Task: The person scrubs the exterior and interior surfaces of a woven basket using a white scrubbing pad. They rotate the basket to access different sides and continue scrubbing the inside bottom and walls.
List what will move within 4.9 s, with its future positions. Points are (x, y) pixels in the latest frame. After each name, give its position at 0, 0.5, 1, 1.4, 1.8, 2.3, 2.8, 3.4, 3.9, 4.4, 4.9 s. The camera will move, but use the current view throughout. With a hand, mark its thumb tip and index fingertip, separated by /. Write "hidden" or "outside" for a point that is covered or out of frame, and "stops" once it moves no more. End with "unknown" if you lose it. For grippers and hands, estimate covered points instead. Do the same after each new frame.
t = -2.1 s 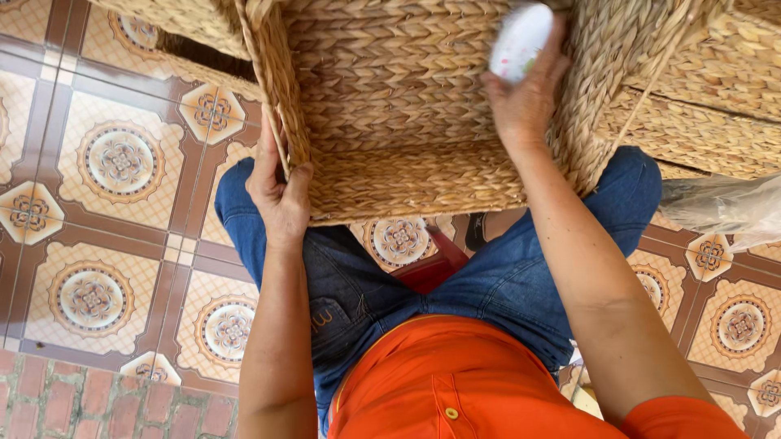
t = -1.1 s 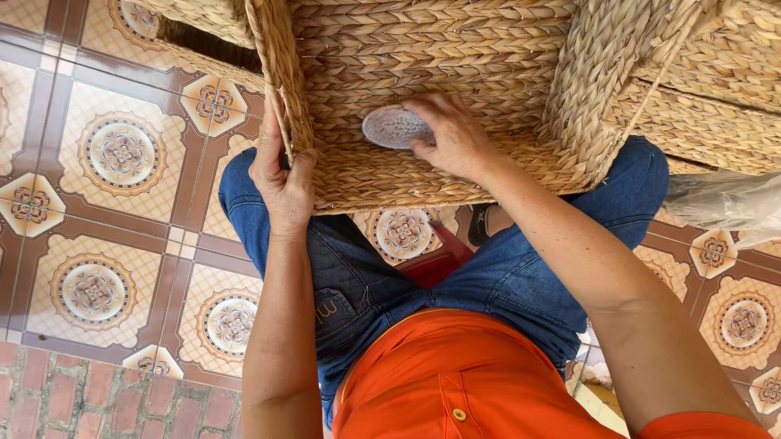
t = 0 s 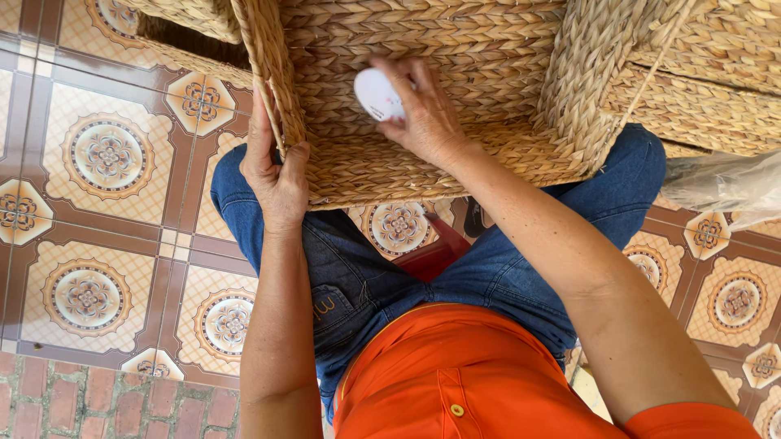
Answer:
white oval scrub brush: (381, 95) (498, 80) (499, 70) (372, 85) (527, 27) outside outside (529, 4) (347, 65) (481, 64) (391, 94)
rectangular woven basket: (433, 71) (433, 71) (434, 70) (438, 69) (438, 64) (440, 74) (442, 68) (439, 60) (444, 65) (442, 70) (451, 77)
right hand: (383, 130)/(380, 67) (473, 104)/(519, 51) (481, 102)/(518, 44) (377, 115)/(392, 55) (502, 36)/(562, 2) (399, 35)/outside (374, 25)/outside (503, 20)/outside (345, 100)/(359, 34) (454, 85)/(507, 38) (387, 125)/(407, 67)

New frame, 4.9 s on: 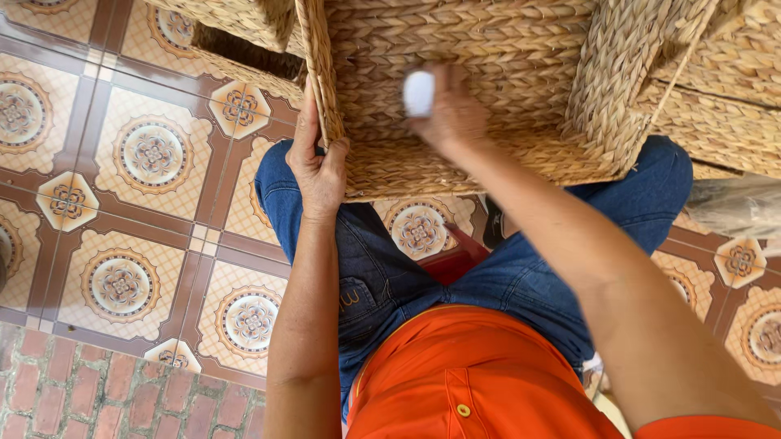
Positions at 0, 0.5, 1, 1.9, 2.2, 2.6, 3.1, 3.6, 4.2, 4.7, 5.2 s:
white oval scrub brush: (420, 94) (475, 87) (527, 61) outside (347, 23) (557, 28) (355, 88) (415, 109) (545, 81) (446, 54) (429, 6)
rectangular woven basket: (482, 73) (470, 75) (468, 66) (477, 69) (477, 63) stops
right hand: (414, 124)/(436, 68) (460, 109)/(503, 59) (505, 82)/(558, 29) (495, 14)/outside (354, 51)/outside (525, 43)/outside (372, 116)/(361, 62) (429, 134)/(409, 92) (535, 112)/(559, 63) (444, 85)/(467, 29) (420, 39)/outside

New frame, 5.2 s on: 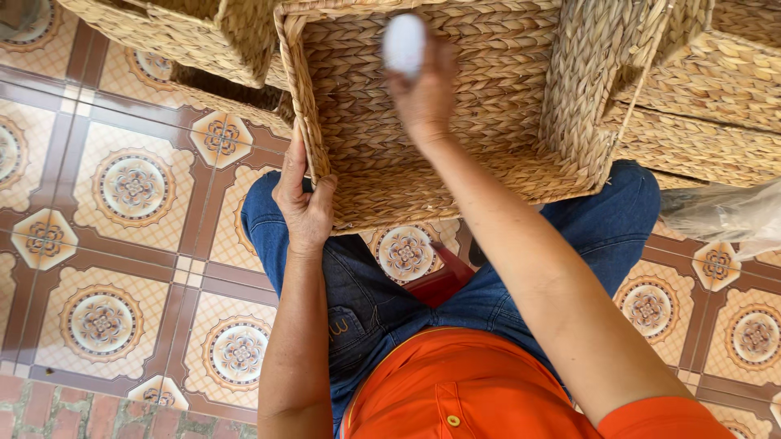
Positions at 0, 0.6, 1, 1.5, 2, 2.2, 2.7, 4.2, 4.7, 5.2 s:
white oval scrub brush: (405, 45) (507, 32) (379, 57) (446, 52) (505, 72) (493, 76) (407, 117) (508, 96) (432, 91) (439, 63)
right hand: (398, 75)/(427, 25) (484, 50)/(537, 16) (370, 88)/(397, 31) (431, 79)/(469, 41) (479, 91)/(525, 46) (469, 99)/(517, 60) (408, 149)/(423, 96) (491, 122)/(529, 78) (419, 121)/(448, 68) (431, 86)/(467, 48)

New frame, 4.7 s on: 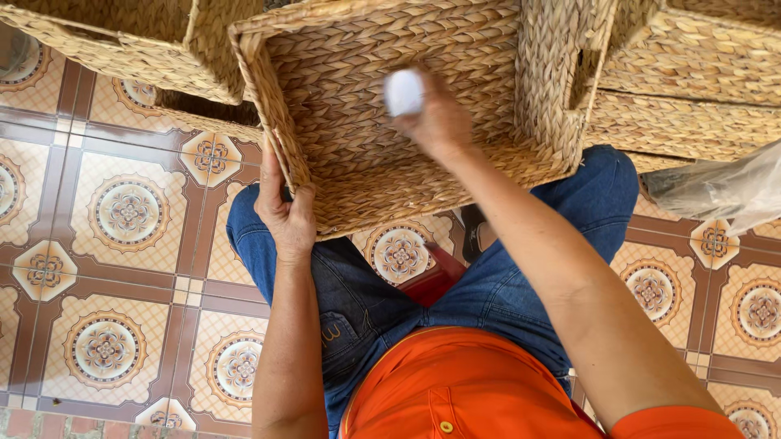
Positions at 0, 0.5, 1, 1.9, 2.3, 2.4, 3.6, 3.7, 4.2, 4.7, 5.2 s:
white oval scrub brush: (405, 93) (408, 64) (472, 32) (479, 45) (338, 135) (366, 127) (626, 96) (625, 91) (576, 104) (575, 91) (560, 96)
rectangular woven basket: (415, 105) (422, 107) (415, 101) (409, 98) (421, 98) (417, 100) (418, 104) (414, 101) (430, 109) (287, 187) (1, 359)
left hand: (303, 189)/(268, 134) (304, 189)/(270, 135) (301, 191)/(267, 135) (301, 189)/(265, 134) (303, 185)/(266, 133) (303, 185)/(267, 134) (304, 175)/(294, 144) (299, 176)/(288, 146) (338, 187)/(326, 158) (196, 300)/(161, 288) outside
right hand: (396, 123)/(417, 68) (403, 88)/(433, 47) (451, 45)/(498, 14) (450, 57)/(496, 24) (344, 165)/(350, 109) (365, 158)/(373, 101) (679, 104)/(640, 72) (678, 98)/(627, 68) (612, 101)/(586, 77) (616, 92)/(582, 57) (595, 96)/(571, 65)

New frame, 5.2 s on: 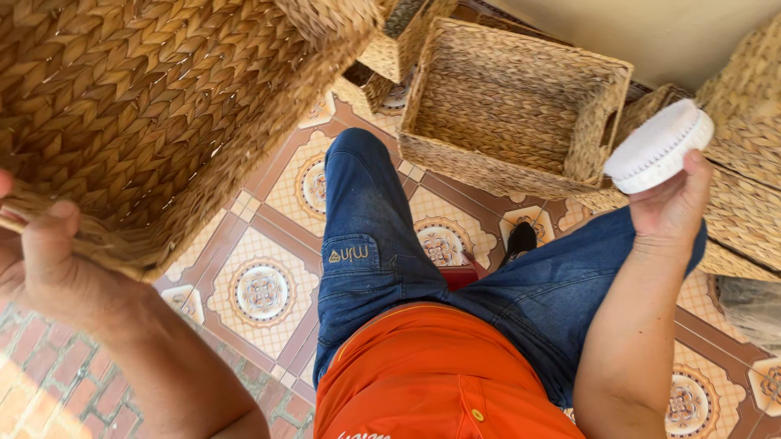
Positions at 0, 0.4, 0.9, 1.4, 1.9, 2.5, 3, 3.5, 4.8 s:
white oval scrub brush: (659, 146) (662, 150) (644, 159) (640, 162) (619, 153) (616, 148) (642, 148) (695, 193) (728, 187)
rectangular woven basket: (146, 104) (112, 126) (224, 153) (259, 155) stops
rectangular woven basket: outside outside outside outside outside outside outside (530, 104) (559, 152)
left hand: (68, 215)/(10, 192) (90, 196)/(48, 186) (192, 210)/(178, 199) (234, 137)/(231, 122) outside (331, 14)/(289, 2) (313, 78)/(296, 42) (335, 135)/(340, 79) (361, 98)/(383, 89)
right hand: (696, 155)/(683, 124) (695, 162)/(687, 123) (672, 166)/(664, 140) (668, 169)/(662, 146) (645, 155)/(640, 139) (639, 148)/(640, 132) (668, 153)/(669, 134) (730, 192)/(714, 156) (747, 230)/(720, 192)

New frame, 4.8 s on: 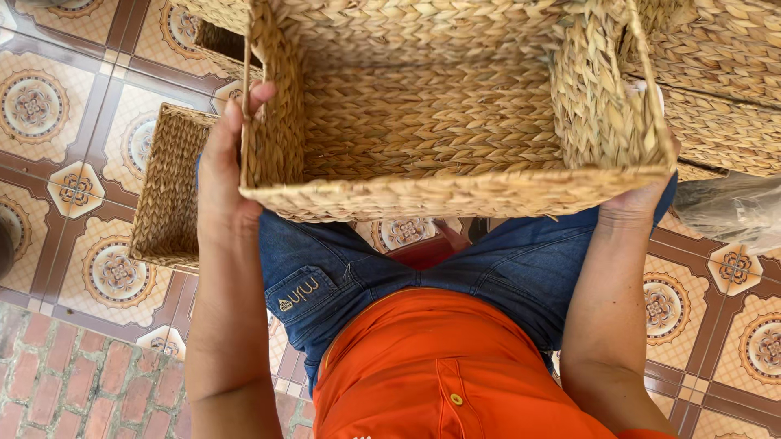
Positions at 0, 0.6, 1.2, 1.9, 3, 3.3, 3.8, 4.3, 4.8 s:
white oval scrub brush: (647, 93) (639, 138) (633, 134) (662, 131) (550, 81) (370, 105) (634, 90) (629, 159) (310, 164)
rectangular woven basket: (445, 110) (449, 114) (420, 125) (435, 122) (423, 110) (433, 107) (425, 117) (440, 137) (452, 137)
left hand: (233, 107)/(263, 89) (234, 87)/(262, 61) (208, 58)/(229, 30) (222, 105)/(241, 62) (248, 57)/(244, 32) (271, 60)/(266, 71) (271, 64)/(264, 89) (298, 77)/(288, 101) (294, 64)/(287, 90)
right hand: (673, 132)/(642, 100) (667, 125)/(642, 96) (665, 141)/(643, 110) (661, 142)/(714, 103) (518, 115)/(583, 57) (361, 147)/(387, 68) (618, 106)/(695, 54) (601, 169)/(686, 134) (309, 192)/(324, 124)

